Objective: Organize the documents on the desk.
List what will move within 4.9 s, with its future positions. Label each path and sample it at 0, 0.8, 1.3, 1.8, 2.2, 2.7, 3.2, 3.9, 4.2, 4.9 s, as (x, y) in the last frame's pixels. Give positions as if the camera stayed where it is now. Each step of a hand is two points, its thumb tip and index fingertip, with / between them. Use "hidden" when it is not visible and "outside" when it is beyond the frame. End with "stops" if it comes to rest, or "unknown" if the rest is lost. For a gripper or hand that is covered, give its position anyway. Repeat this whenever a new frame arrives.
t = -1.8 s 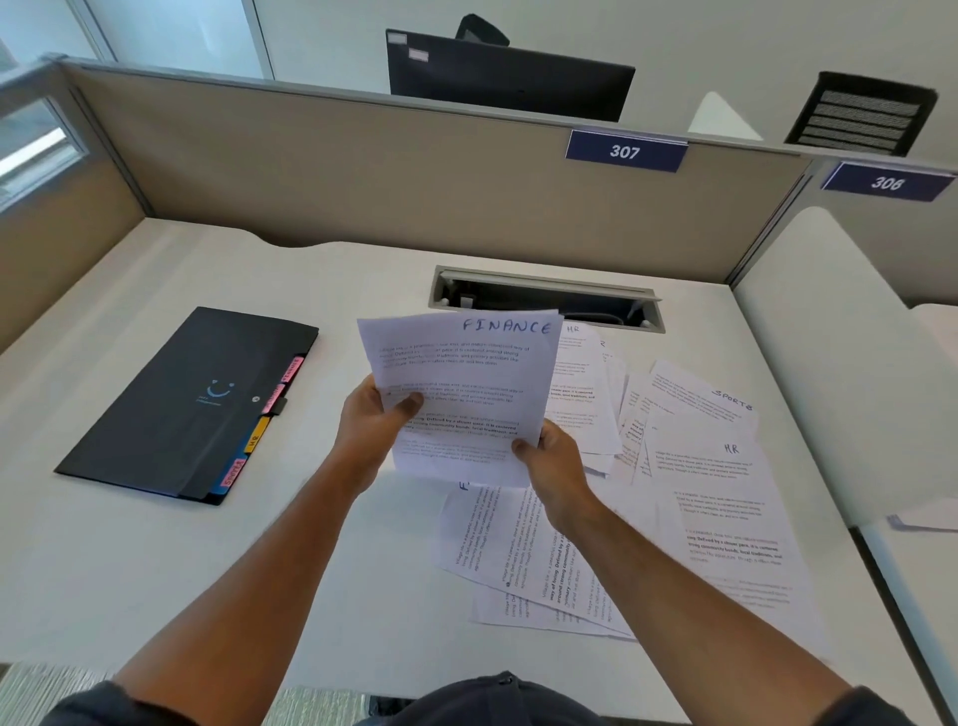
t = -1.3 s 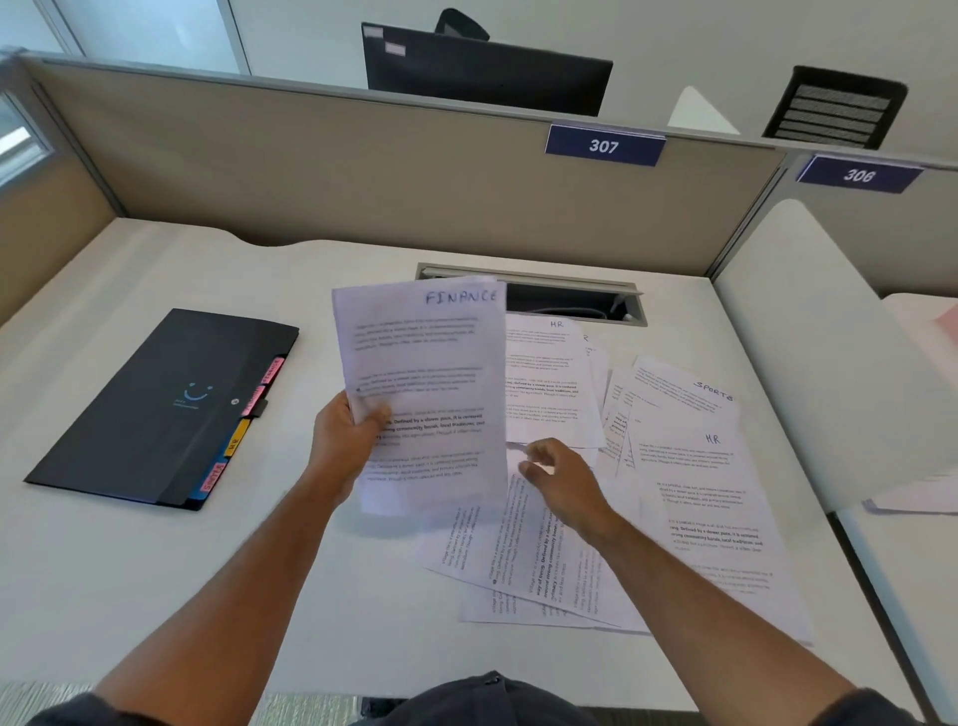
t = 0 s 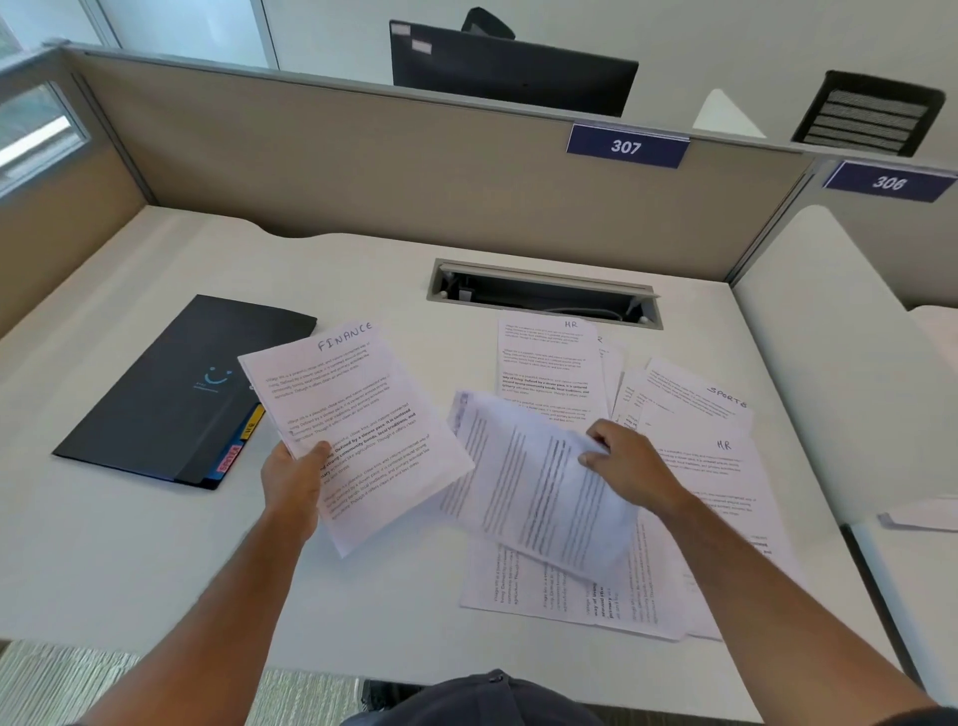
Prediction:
stack of FINANCE papers: (356, 431) (383, 474) (401, 485) (394, 473) (392, 468) (392, 462) (392, 457) (395, 463) (401, 466) (421, 476)
FINANCE sheet: (539, 485) (482, 429) (414, 475) hidden hidden hidden hidden hidden hidden hidden
FINANCE sheet: (569, 591) (569, 591) (569, 591) (569, 591) (548, 528) (559, 517) (563, 506) (574, 387) (519, 400) (372, 445)
left hand: (327, 447)/(321, 430) (360, 474)/(358, 457) (366, 464)/(373, 461) (357, 470)/(354, 453) (353, 462)/(351, 447) (356, 453)/(349, 439) (356, 449)/(348, 435) (358, 456)/(356, 440) (367, 459)/(369, 442) (384, 455)/(387, 449)
right hand: (582, 456)/(600, 457) (539, 459)/(547, 442) (470, 491)/(478, 478) (507, 478)/(520, 456) (561, 515)/(564, 457) (565, 521)/(566, 470) (577, 476)/(571, 470) (640, 390)/(632, 389) (594, 422)/(583, 413) (491, 467)/(474, 455)

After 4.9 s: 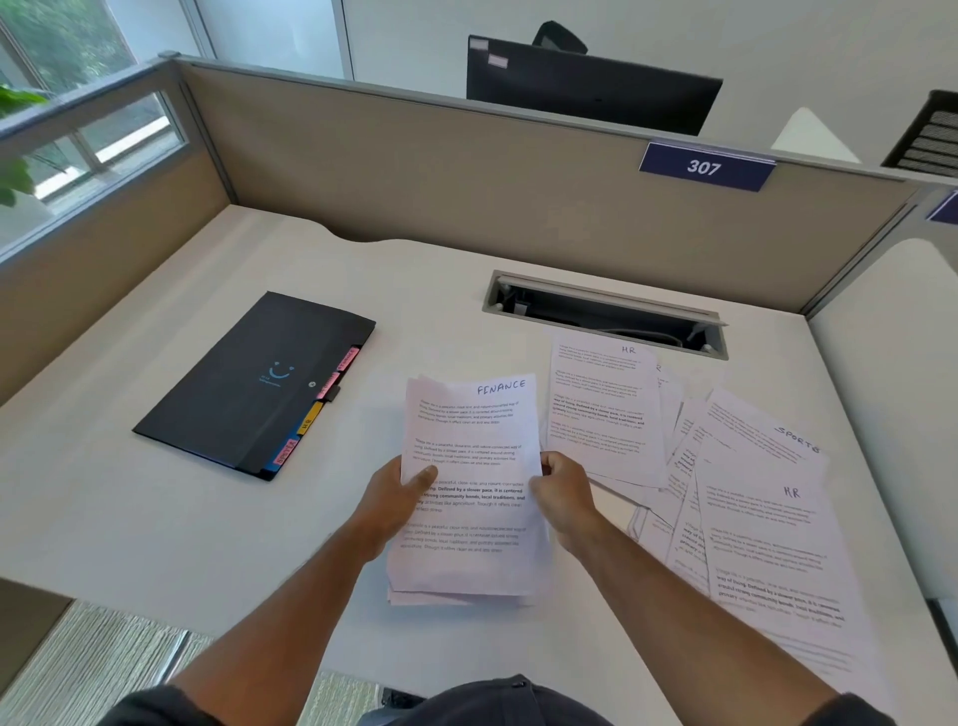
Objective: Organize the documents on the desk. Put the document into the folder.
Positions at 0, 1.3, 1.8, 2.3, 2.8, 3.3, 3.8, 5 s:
stack of FINANCE papers: (469, 491) (515, 414) (467, 442) (441, 451) (428, 452) (414, 441) (393, 418) (310, 382)
left hand: (434, 467)/(437, 460) (459, 427)/(470, 401) (420, 439)/(420, 426) (312, 420)/(312, 409) (301, 435)/(273, 402) (291, 430)/(275, 406) (252, 397)/(250, 408) (251, 401)/(249, 410)
right hand: (540, 490)/(523, 475) (559, 442)/(558, 415) (513, 479)/(507, 459) (488, 484)/(481, 465) (475, 485)/(469, 467) (461, 473)/(455, 454) (440, 447)/(432, 430) (322, 405)/(319, 398)

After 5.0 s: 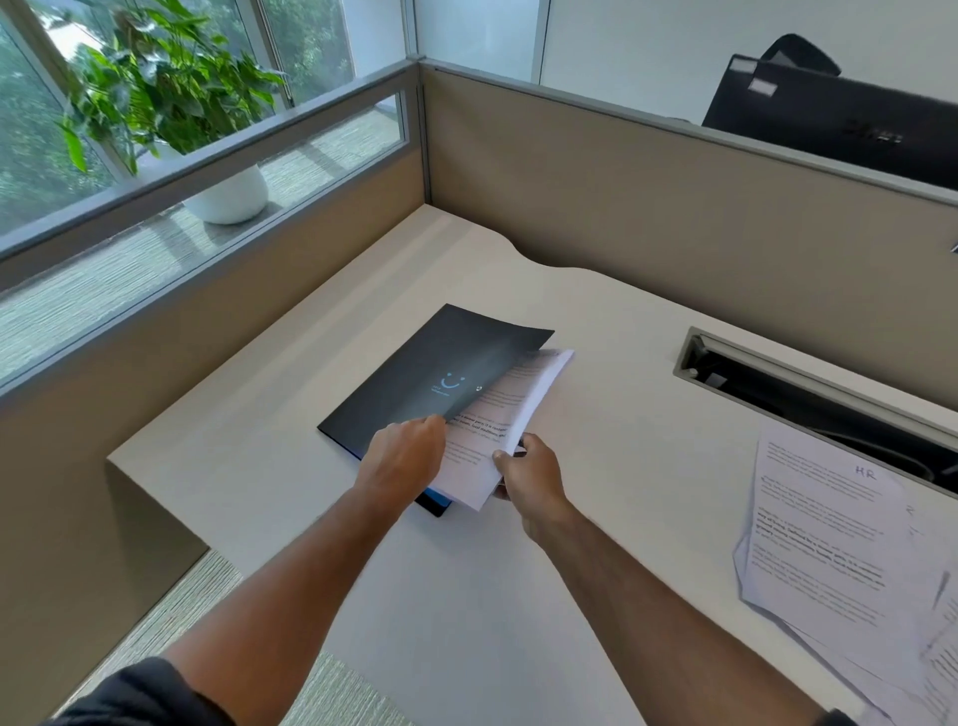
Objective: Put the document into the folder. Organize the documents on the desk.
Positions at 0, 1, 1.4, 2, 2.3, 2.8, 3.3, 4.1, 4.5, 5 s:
black folder with colored tabs: (431, 392) (437, 378) (463, 394) (572, 471) stops
left hand: (434, 433)/(432, 443) (433, 427)/(435, 430) (460, 466)/(457, 460) (525, 518)/(524, 507) (625, 556)/(625, 536) (806, 678)/(810, 656) outside outside outside (933, 717)/(912, 679)
right hand: (501, 456)/(499, 446) (454, 440)/(447, 427) (516, 469)/(508, 466) (676, 581)/(666, 577) (777, 636)/(767, 633) outside outside outside outside outside

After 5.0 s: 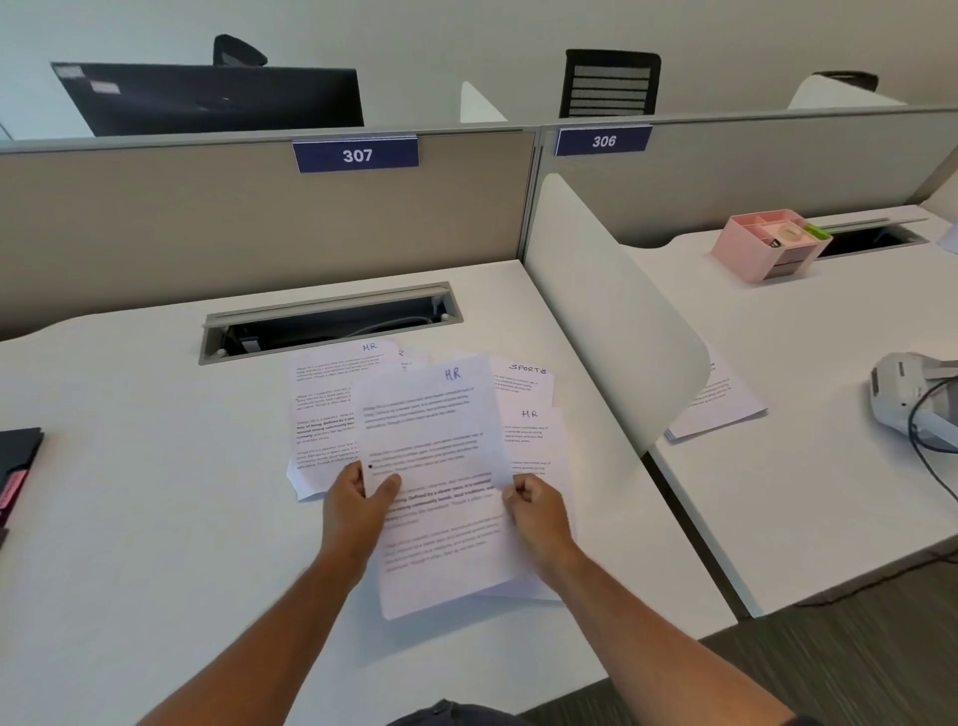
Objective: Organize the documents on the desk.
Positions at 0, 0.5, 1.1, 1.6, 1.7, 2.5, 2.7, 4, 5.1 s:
HR sheet: (439, 486) (383, 482) (328, 496) (308, 504) (304, 504) (313, 515) (307, 523) (249, 539) (248, 541)
HR sheet: (536, 457) (536, 457) (459, 505) (457, 505) (457, 505) (392, 434) (345, 432) (107, 528) (96, 530)
HR sheet: (329, 407) (329, 407) (329, 407) (329, 407) (329, 407) (329, 407) (329, 407) (348, 414) (354, 371)
left hand: (392, 479)/(381, 465) (330, 486)/(329, 472) (266, 500)/(268, 487) (239, 509)/(242, 495) (235, 509)/(240, 497) (228, 517)/(247, 513) (222, 523)/(245, 517) (151, 549)/(168, 542) (147, 552)/(167, 544)
right hand: (509, 494)/(498, 497) (501, 486)/(519, 478) (509, 516)/(575, 506) (556, 515)/(570, 509) (560, 514)/(570, 511) (525, 445)/(527, 443) (492, 440)/(491, 441) (385, 460)/(415, 441) (417, 427)/(415, 430)

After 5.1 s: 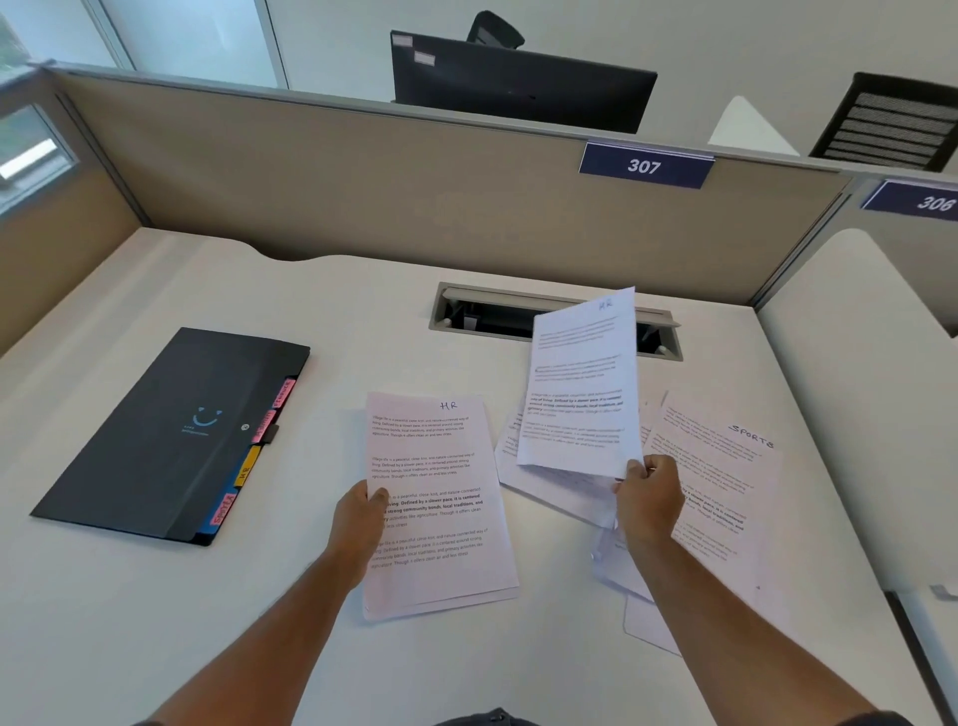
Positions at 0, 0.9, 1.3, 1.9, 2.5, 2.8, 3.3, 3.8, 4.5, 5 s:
HR sheet: (437, 506) (412, 513) (434, 510) (439, 506) (438, 505) (436, 505) (438, 503) (420, 521) (434, 505) (446, 491)
HR sheet: (582, 386) (454, 484) (435, 498) (439, 497) (438, 496) (436, 497) (438, 496) hidden hidden hidden
HR sheet: (554, 486) (554, 486) (554, 486) (560, 435) (567, 421) (569, 425) (579, 434) (456, 481) (424, 514) hidden
left hand: (379, 492)/(393, 491) (381, 478)/(401, 493) (385, 491)/(394, 490) (383, 490)/(392, 489) (383, 490)/(391, 488) (382, 490)/(392, 490) (383, 490)/(392, 487) (384, 487)/(395, 487) (393, 493)/(394, 486) (410, 491)/(410, 477)
right hand: (638, 467)/(636, 470) (536, 558)/(521, 560) (510, 549)/(507, 561) (557, 504)/(595, 475) (607, 496)/(615, 467) (615, 478)/(606, 470) (631, 485)/(641, 472) (544, 536)/(533, 513) (502, 554)/(495, 535) (511, 538)/(526, 512)

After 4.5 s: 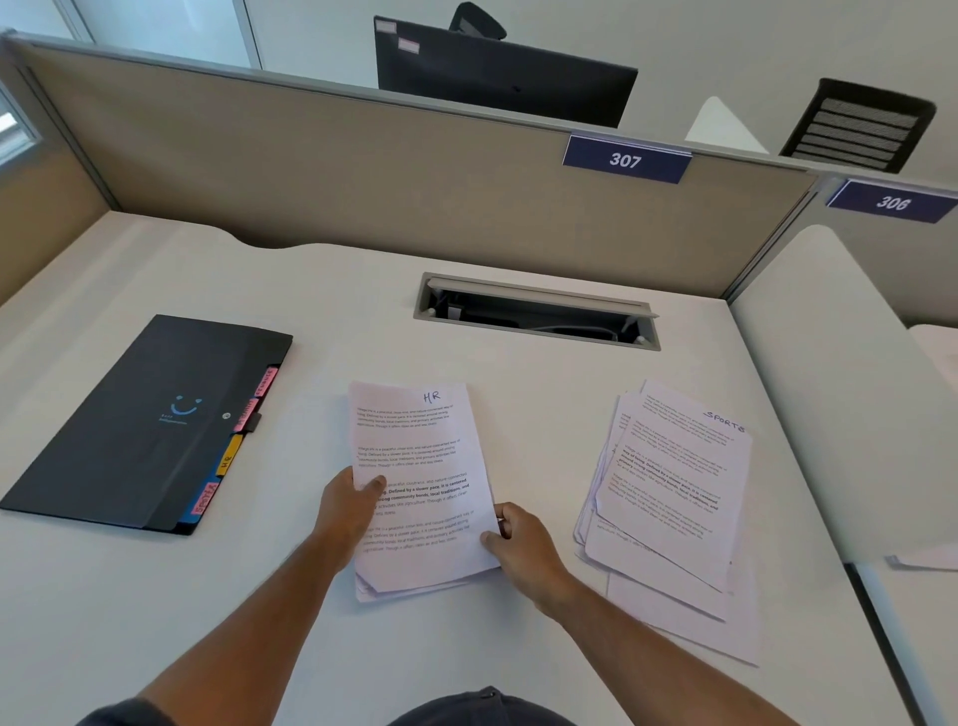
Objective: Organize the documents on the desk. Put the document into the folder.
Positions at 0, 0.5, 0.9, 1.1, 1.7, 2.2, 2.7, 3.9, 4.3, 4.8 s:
HR sheet: (421, 491) (433, 476) (490, 405) (503, 378) (497, 423) (485, 416) (419, 458) (370, 469) (358, 470) (360, 469)
black folder with colored tabs: (157, 421) (157, 421) (157, 421) (157, 421) (157, 421) (157, 421) (157, 421) (152, 416) (140, 417) (138, 418)
left hand: (379, 480)/(380, 473) (397, 477)/(396, 463) (447, 426)/(447, 406) (446, 404)/(444, 380) (437, 430)/(447, 402) (413, 440)/(423, 419) (330, 445)/(327, 446) (203, 446)/(180, 440) (182, 451)/(190, 421) (210, 462)/(198, 414)
right hand: (488, 537)/(481, 519) (497, 521)/(512, 496) (533, 438)/(535, 422) (541, 418)/(539, 401) (538, 448)/(532, 422) (524, 466)/(513, 442) (470, 487)/(457, 473) (419, 496)/(407, 484) (408, 496)/(396, 485) (411, 495)/(398, 485)

